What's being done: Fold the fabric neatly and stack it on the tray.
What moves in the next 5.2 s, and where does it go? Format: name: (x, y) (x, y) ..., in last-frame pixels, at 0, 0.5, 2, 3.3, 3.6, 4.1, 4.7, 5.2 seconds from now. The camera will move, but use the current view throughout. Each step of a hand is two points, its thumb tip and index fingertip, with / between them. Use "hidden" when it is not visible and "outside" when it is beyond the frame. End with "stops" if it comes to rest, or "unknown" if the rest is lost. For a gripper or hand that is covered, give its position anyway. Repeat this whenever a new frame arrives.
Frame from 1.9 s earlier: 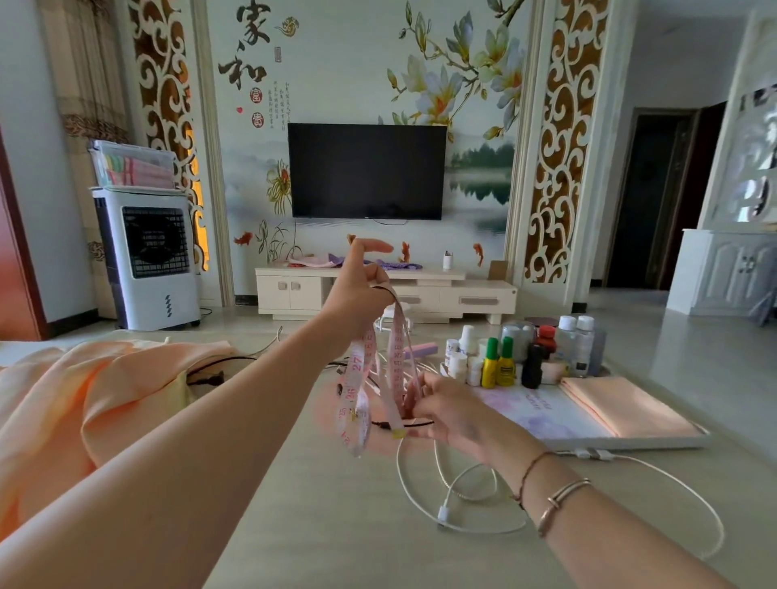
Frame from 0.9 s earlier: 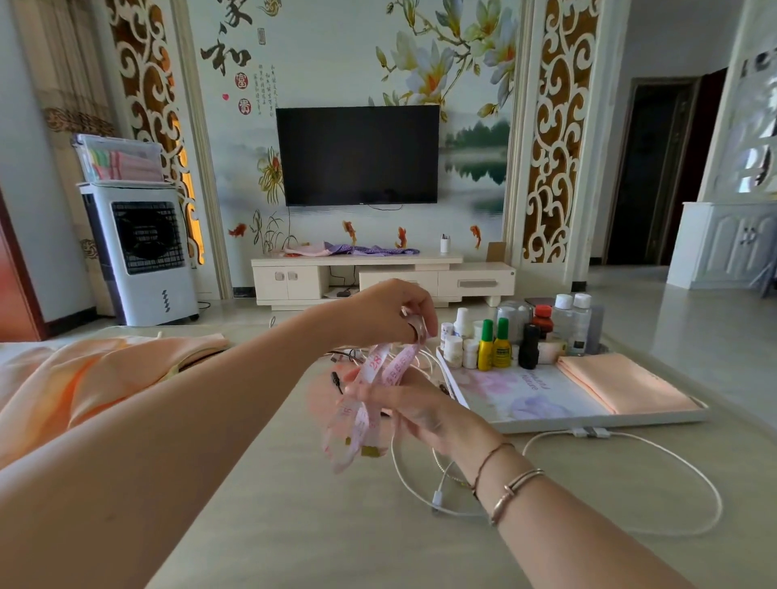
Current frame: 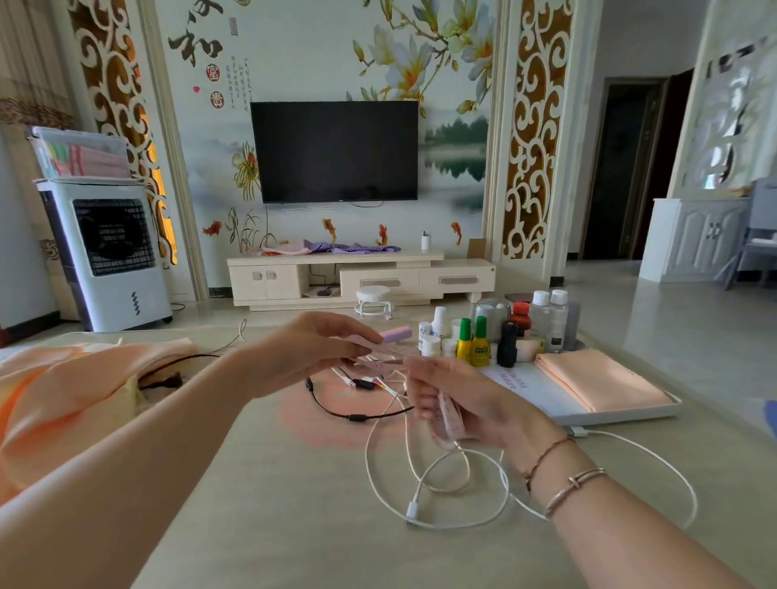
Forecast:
pink printed ribbon: (439, 398) (487, 353) (570, 344) (562, 339) (567, 344) stops
peach fabric piece: (97, 389) (97, 389) (97, 389) (97, 389) (97, 389) (97, 389) outside (282, 423)
left hand: (362, 356)/(377, 346) (472, 364)/(479, 359) (557, 326)/(559, 328) (543, 314)/(550, 319) (443, 342)/(455, 345) (157, 423)/(155, 402) (81, 412)/(74, 426) (215, 412)/(257, 387)
right hand: (401, 359)/(412, 378) (504, 316)/(471, 315) (585, 338)/(576, 331) (585, 333)/(564, 331) (496, 351)/(482, 352) (262, 425)/(248, 431) (111, 391)/(99, 421) (320, 347)/(315, 354)

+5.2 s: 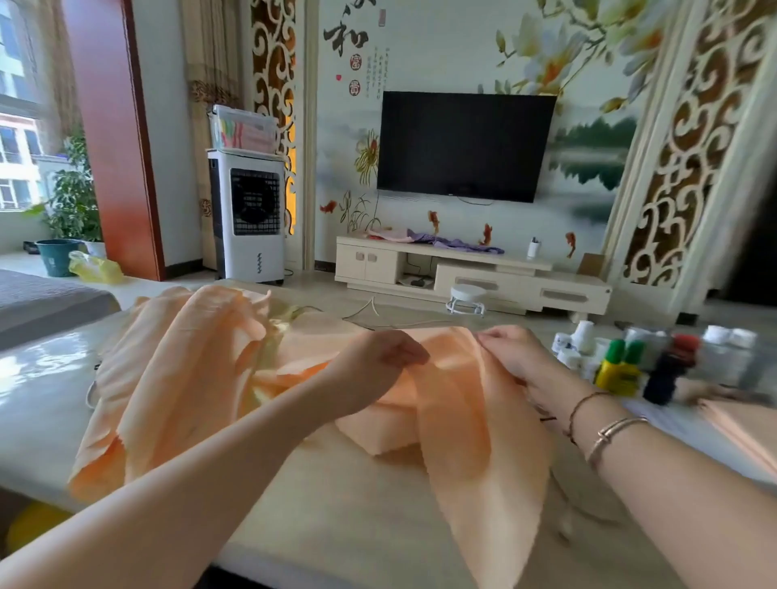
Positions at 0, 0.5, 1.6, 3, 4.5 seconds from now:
peach fabric piece: (449, 401) (421, 401) (438, 410) (379, 373) (392, 452)
left hand: (384, 374)/(425, 361) (391, 398)/(387, 349) (347, 334)/(326, 360) (264, 387)/(263, 397) (305, 352)/(299, 344)
right hand: (474, 336)/(468, 341) (522, 442)/(505, 412) (565, 393)/(573, 389) (525, 435)/(536, 452) (501, 363)/(502, 359)

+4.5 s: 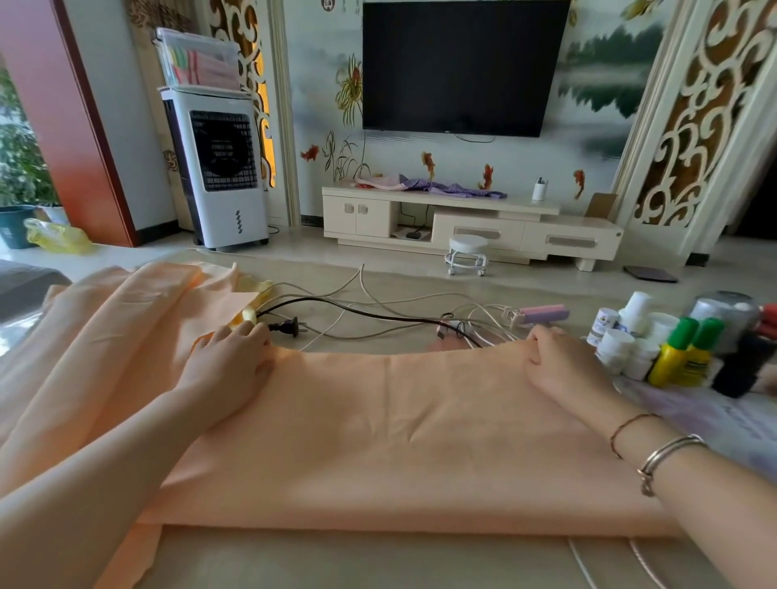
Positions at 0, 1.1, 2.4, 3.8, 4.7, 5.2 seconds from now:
peach fabric piece: (395, 437) (391, 497) (403, 502) (347, 549) (298, 514) (267, 526)
left hand: (273, 353)/(267, 342) (246, 509)/(285, 474) (405, 471)/(429, 459) (402, 440)/(412, 461) (318, 437)/(320, 409) (149, 452)/(101, 436)
right hand: (531, 353)/(532, 348) (566, 496)/(521, 483) (526, 424)/(518, 401) (439, 497)/(396, 462) (331, 494)/(340, 424) (319, 501)/(337, 428)

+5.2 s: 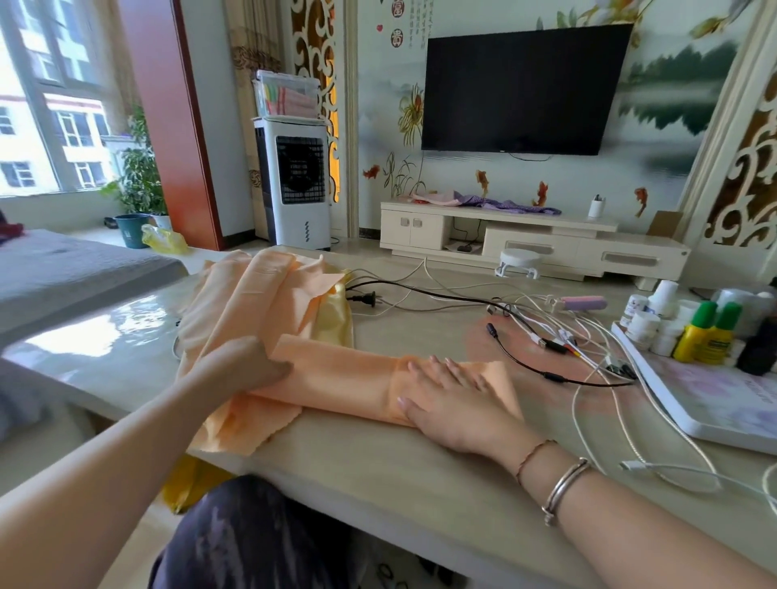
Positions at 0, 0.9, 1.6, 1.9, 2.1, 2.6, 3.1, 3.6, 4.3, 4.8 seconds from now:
peach fabric piece: (376, 386) (458, 386) (452, 380) (562, 335) (672, 334) outside outside outside stops
peach fabric piece: (243, 310) (243, 310) (243, 310) (243, 310) (243, 310) (243, 310) (243, 310) (243, 310) (243, 310) (294, 342)
left hand: (290, 356)/(257, 347) (465, 402)/(483, 363) (497, 420)/(519, 382) (569, 333)/(592, 314) (689, 286)/(718, 284) outside outside (760, 355)/outside (274, 350)/(253, 306) (354, 308)/(362, 337)
right hand: (400, 397)/(409, 359) (522, 335)/(505, 358) (506, 387)/(508, 370) (620, 283)/(614, 287) outside outside outside outside (364, 350)/(362, 334) (375, 307)/(355, 337)

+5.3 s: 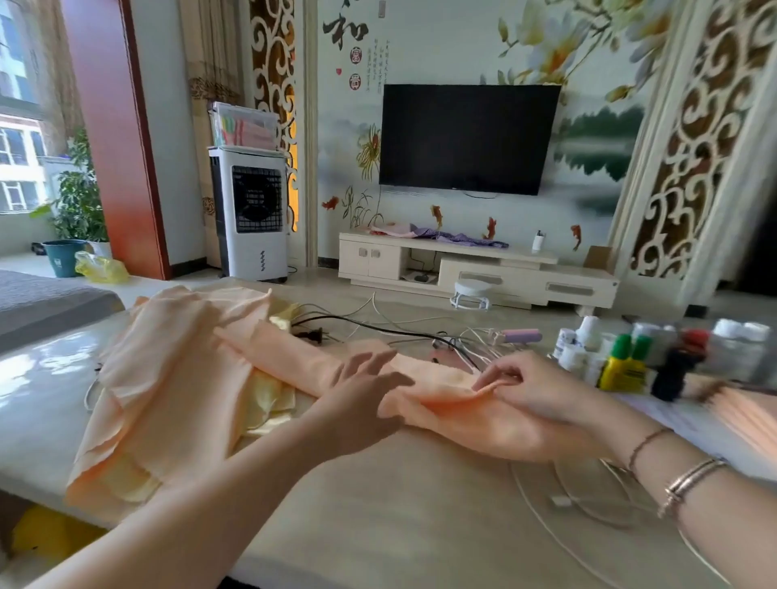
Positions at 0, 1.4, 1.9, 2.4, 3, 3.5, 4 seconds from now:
peach fabric piece: (425, 395) (383, 311) (404, 254) (372, 374) (386, 397) (372, 458) (370, 438)
left hand: (401, 414)/(416, 377) (335, 259)/(339, 266) (279, 270)/(317, 250) (261, 399)/(266, 390) (277, 377)/(279, 365) (276, 395)/(275, 388) (296, 364)/(292, 366)
right hand: (500, 393)/(473, 394) (478, 274)/(455, 270) (514, 294)/(493, 243) (478, 466)/(462, 415) (494, 397)/(509, 399) (472, 421)/(483, 434) (465, 379)/(451, 385)

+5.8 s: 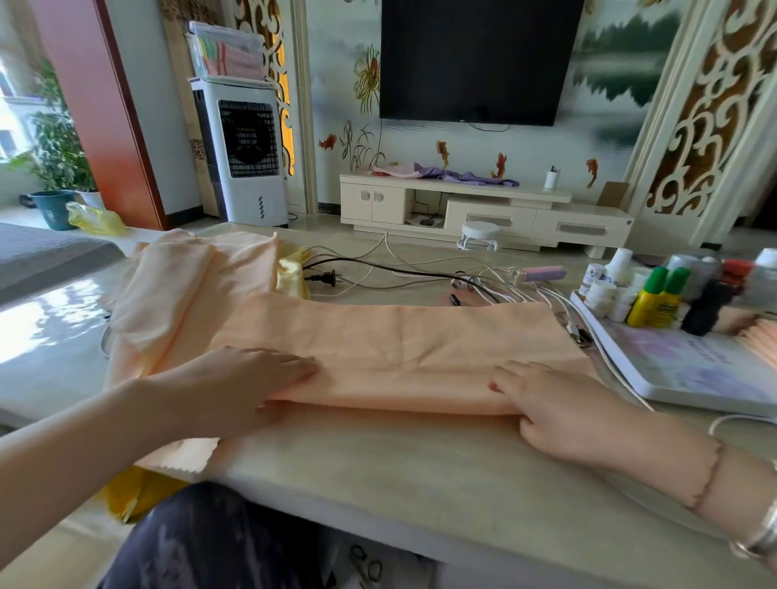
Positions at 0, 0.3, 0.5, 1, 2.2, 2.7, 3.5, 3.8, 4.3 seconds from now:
peach fabric piece: (401, 358) (403, 367) (404, 370) (398, 362) (402, 357) (350, 352) (340, 354) (327, 354) (318, 341)
right hand: (520, 409)/(490, 387) (522, 363)/(532, 370) (506, 349)/(516, 354) (490, 326)/(493, 323) (538, 357)/(515, 339) (413, 363)/(377, 350) (361, 363)/(368, 325) (349, 370)/(354, 331) (345, 375)/(351, 334)

